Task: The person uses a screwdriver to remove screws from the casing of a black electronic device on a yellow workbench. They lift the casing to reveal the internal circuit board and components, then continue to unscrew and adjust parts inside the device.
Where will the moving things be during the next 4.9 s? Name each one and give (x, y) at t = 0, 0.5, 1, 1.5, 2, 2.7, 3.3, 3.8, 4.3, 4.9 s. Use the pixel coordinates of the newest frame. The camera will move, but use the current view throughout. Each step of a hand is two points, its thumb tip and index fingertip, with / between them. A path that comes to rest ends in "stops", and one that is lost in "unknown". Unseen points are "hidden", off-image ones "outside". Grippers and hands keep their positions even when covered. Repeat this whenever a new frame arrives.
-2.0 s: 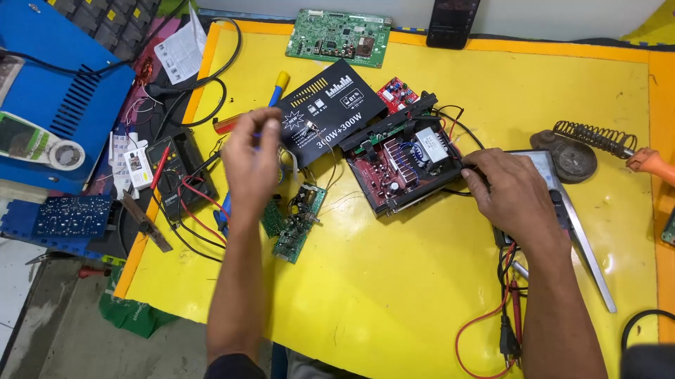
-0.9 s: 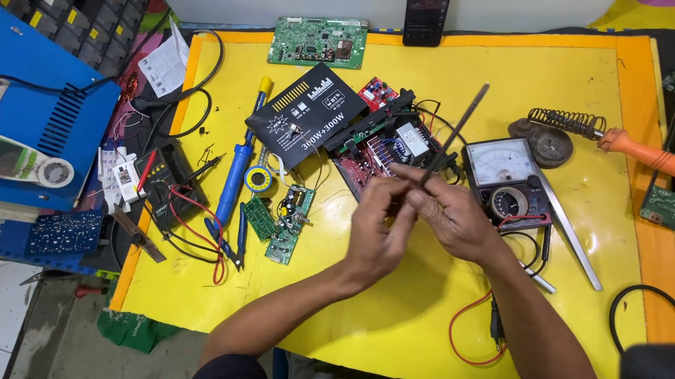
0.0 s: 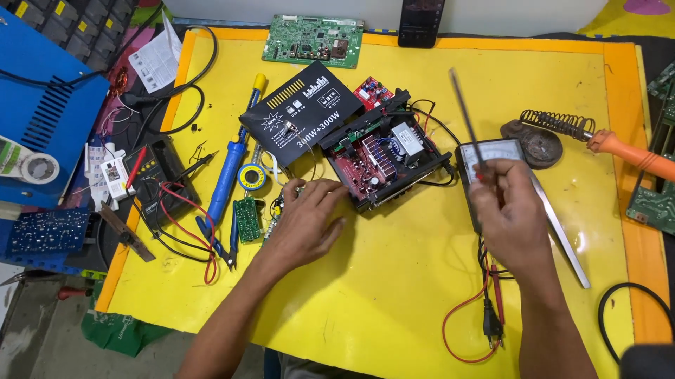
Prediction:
long screwdriver with red handle: (475, 147) (417, 265) (411, 254) (410, 255) (410, 259) (411, 258) (414, 256) (420, 255) (436, 248) (443, 244)
open black amplifier chassis: (386, 154) (383, 148) (385, 147) (384, 148) (384, 148) (383, 148) (383, 149) (386, 150) (390, 145) (394, 138)
left hand: (342, 223)/(347, 195) (362, 198)/(361, 186) (360, 196)/(360, 186) (360, 196)/(361, 185) (367, 203)/(366, 194) (368, 203)/(368, 193) (354, 217)/(358, 195) (356, 209)/(362, 202) (375, 197)/(376, 192) (381, 170)/(388, 171)
right hand: (477, 184)/(479, 169) (428, 290)/(434, 268) (419, 278)/(424, 257) (419, 277)/(424, 257) (426, 278)/(412, 263) (418, 277)/(415, 254) (420, 275)/(419, 254) (430, 273)/(427, 256) (453, 273)/(445, 253) (459, 263)/(448, 248)

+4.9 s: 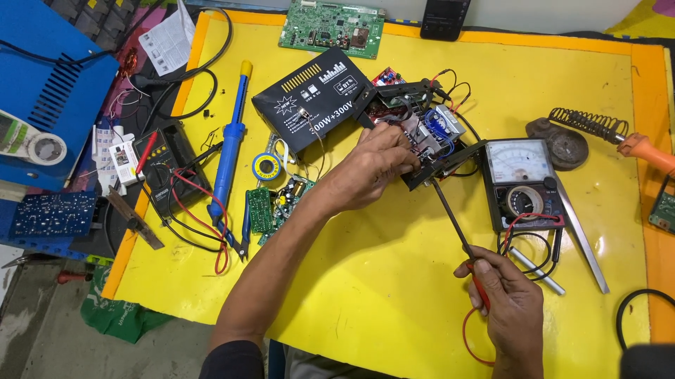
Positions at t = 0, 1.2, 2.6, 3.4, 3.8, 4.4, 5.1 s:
long screwdriver with red handle: (464, 244) (453, 138) (526, 118) (527, 119) (528, 117) (527, 117) (543, 104)
open black amplifier chassis: (420, 134) (425, 113) (449, 117) stops
left hand: (407, 165)/(414, 167) (410, 105)/(378, 51) (388, 104)/(390, 60) (396, 110)/(388, 67) (383, 105)/(387, 72) (378, 102)/(378, 52) (403, 124)/(396, 77)
right hand: (481, 264)/(469, 249) (441, 164)/(479, 134) (485, 146)/(508, 110) (486, 147)/(508, 110) (488, 144)/(511, 107) (489, 150)/(515, 109) (506, 131)/(527, 94)

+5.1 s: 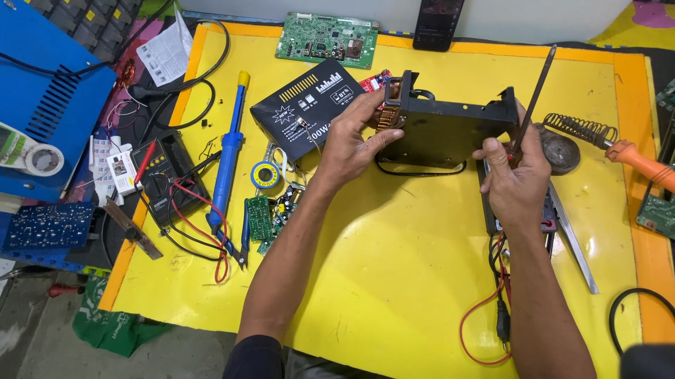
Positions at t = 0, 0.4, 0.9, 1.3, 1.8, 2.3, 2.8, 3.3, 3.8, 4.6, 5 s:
long screwdriver with red handle: (529, 112) (543, 131) (513, 142) (515, 139) (524, 153) (490, 223) (475, 257) (442, 270) (449, 273) (418, 279) (451, 271)
open black amplifier chassis: (445, 123) (442, 113) (442, 111) (442, 111) (442, 125) (435, 187) (428, 200) (411, 200) (412, 204) (403, 180) (401, 170)
left hand: (397, 131)/(389, 87) (398, 116)/(386, 73) (397, 111)/(386, 73) (395, 114)/(387, 77) (401, 141)/(391, 87) (388, 200)/(397, 177) (386, 216)/(395, 216) (335, 205)/(375, 190) (321, 217)/(383, 199) (350, 183)/(357, 151) (371, 178)/(366, 160)
right hand: (495, 137)/(513, 102) (509, 152)/(509, 139) (498, 160)/(487, 155) (500, 160)/(487, 155) (507, 157)/(491, 155) (489, 224)/(471, 224) (459, 247)/(456, 240) (428, 266)/(426, 265) (432, 273)/(439, 252) (403, 294)/(422, 253) (447, 298)/(456, 269)

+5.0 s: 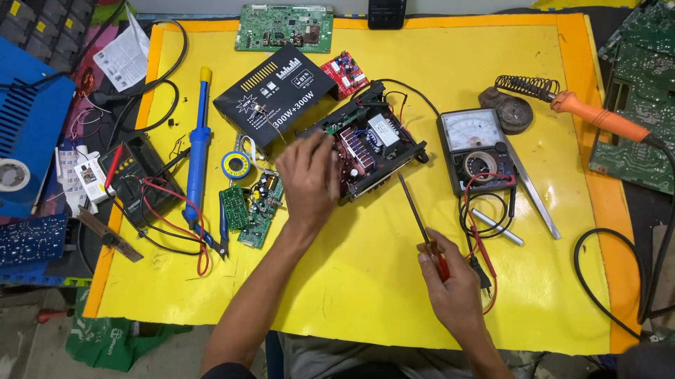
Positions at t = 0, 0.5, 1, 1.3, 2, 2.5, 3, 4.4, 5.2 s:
long screwdriver with red handle: (424, 234) (426, 231) (420, 231) (421, 230) (424, 227) (430, 226) stops
left hand: (337, 154)/(330, 137) (364, 184)/(378, 164) (375, 181)/(375, 168) (380, 181)/(377, 165) (379, 181)/(383, 177) stops
right hand: (422, 259)/(429, 231) (425, 253)/(430, 231) (423, 254)/(424, 231) (423, 254)/(424, 229) (435, 235)/(419, 226) (429, 234)/(430, 223) (428, 226)/(435, 217) (414, 206)/(423, 208) (413, 208)/(421, 209)

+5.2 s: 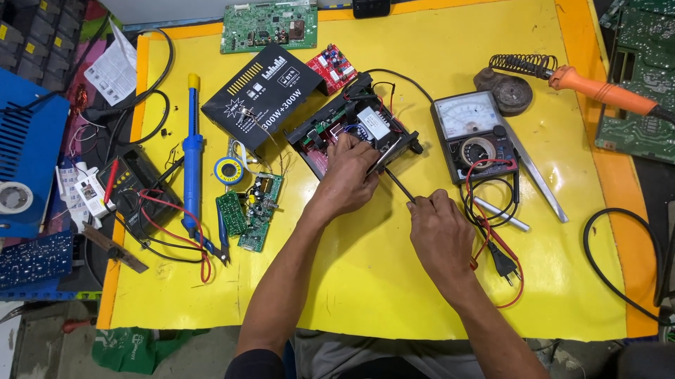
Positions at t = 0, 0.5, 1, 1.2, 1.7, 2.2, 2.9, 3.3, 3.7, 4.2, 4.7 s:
long screwdriver with red handle: (427, 216) (424, 215) (425, 215) (429, 213) (428, 216) (431, 214) (428, 215) (430, 212) (439, 215) (460, 219) (440, 212)
left hand: (374, 178)/(379, 170) (373, 178)/(380, 169) (376, 178)/(379, 171) (375, 178)/(380, 170) (372, 179)/(380, 168) (372, 179)/(386, 152) (372, 181)/(386, 153) (373, 182)/(387, 153) (373, 180)/(387, 152) (339, 188)/(342, 176) (342, 204)/(337, 185)
right hand: (410, 202)/(419, 202) (407, 197)/(416, 200) (405, 192)/(414, 192) (405, 192)/(414, 193) (399, 186)/(407, 189) (397, 182)/(409, 183) (393, 179)/(403, 177) (392, 171)/(394, 173) (404, 173)/(407, 165) (445, 211)/(438, 212) (426, 220)/(429, 218)

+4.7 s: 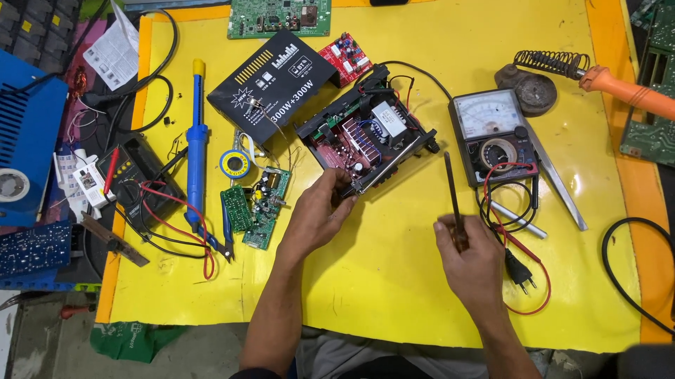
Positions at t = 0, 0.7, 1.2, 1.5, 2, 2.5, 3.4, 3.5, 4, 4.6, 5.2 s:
long screwdriver with red handle: (457, 216) (432, 160) (505, 73) (438, 216) (412, 233) (414, 229) (419, 229) (421, 228) (421, 228) (427, 227) (434, 235)
left hand: (354, 203)/(350, 183) (354, 199)/(348, 182) (348, 205)/(341, 189) (358, 196)/(355, 184) (352, 184)/(353, 179) (353, 184)/(354, 180) (363, 191)/(366, 172) (363, 191)/(366, 172) (363, 193)/(366, 169) (379, 197)/(376, 177) (379, 194)/(391, 176)
right hand: (442, 223)/(445, 221) (417, 176)/(421, 181) (474, 104)/(486, 95) (438, 247)/(448, 219) (416, 261)/(421, 235) (417, 255)/(421, 230) (427, 246)/(419, 233) (426, 244)/(426, 222) (421, 239)/(433, 241) (422, 237)/(430, 226) (425, 241)/(434, 219)

